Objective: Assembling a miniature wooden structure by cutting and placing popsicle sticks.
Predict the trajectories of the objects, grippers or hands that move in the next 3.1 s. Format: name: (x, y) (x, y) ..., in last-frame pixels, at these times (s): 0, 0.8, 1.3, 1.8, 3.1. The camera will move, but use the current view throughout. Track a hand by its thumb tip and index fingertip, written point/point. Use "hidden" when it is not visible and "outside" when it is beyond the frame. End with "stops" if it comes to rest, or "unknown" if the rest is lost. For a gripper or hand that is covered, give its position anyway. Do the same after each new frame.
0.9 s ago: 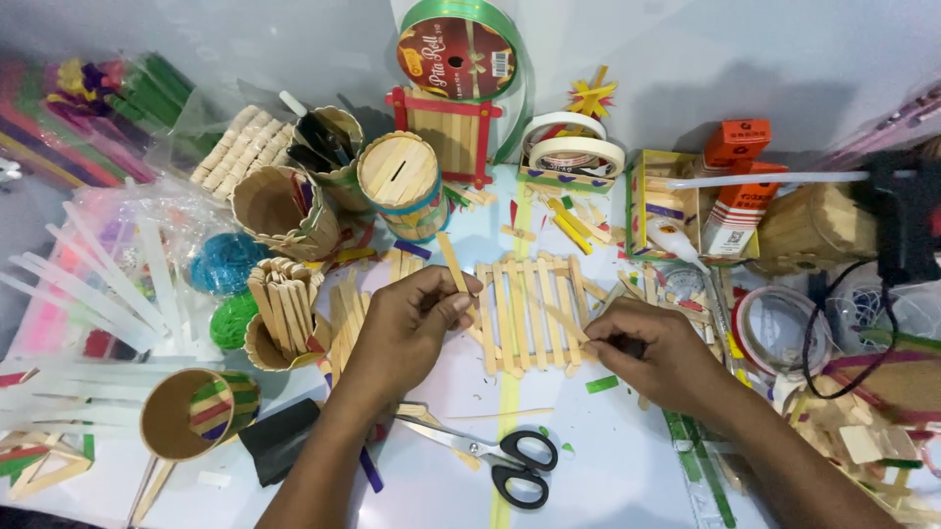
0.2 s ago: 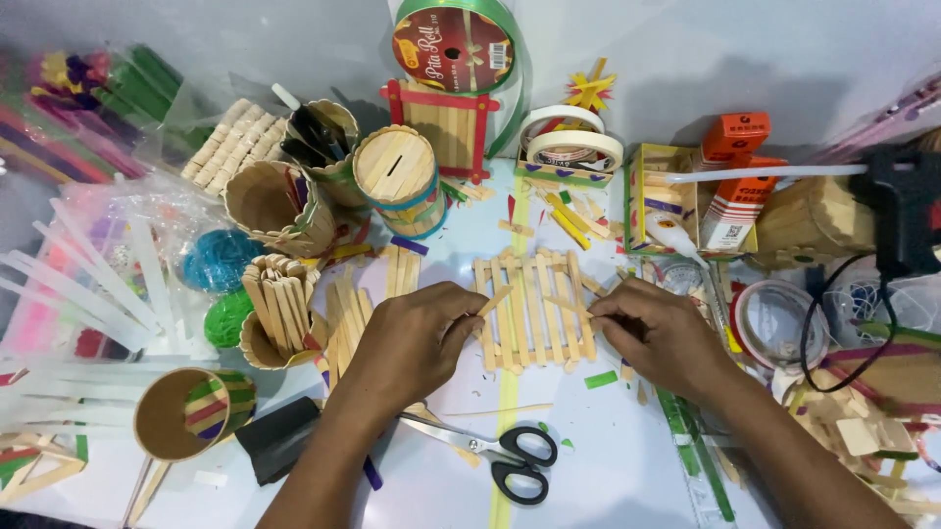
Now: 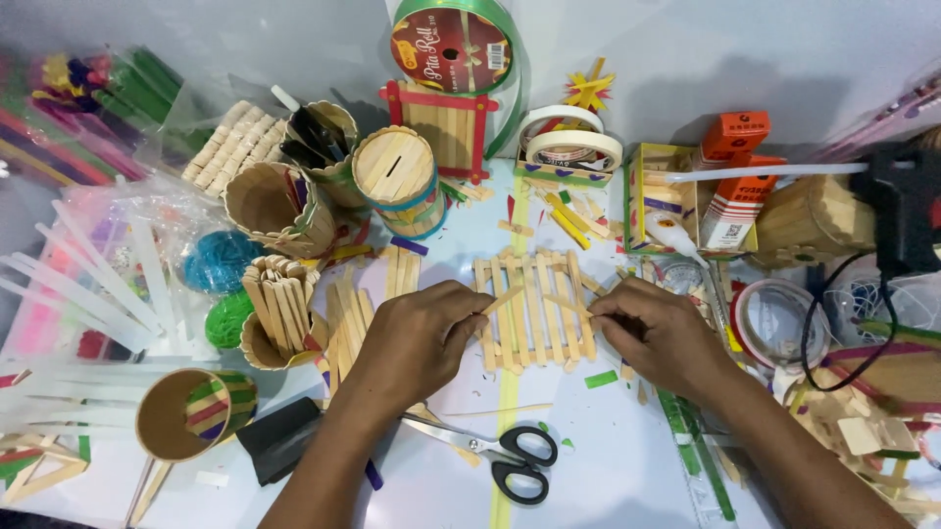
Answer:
plain wooden popsicle stick: (497, 304) (520, 308) (494, 259) (503, 259) (513, 268)
plain wooden popsicle stick: (568, 306) (574, 308) (585, 276) (566, 261) (565, 265)
left hand: (477, 318)/(496, 308) (481, 324)/(505, 311) (465, 281)/(483, 266) (475, 280)/(495, 268) (483, 284)/(498, 271)
right hand: (604, 320)/(589, 314) (603, 320)/(593, 316) (612, 291)/(603, 281) (599, 275)/(587, 271) (590, 288)/(585, 279)

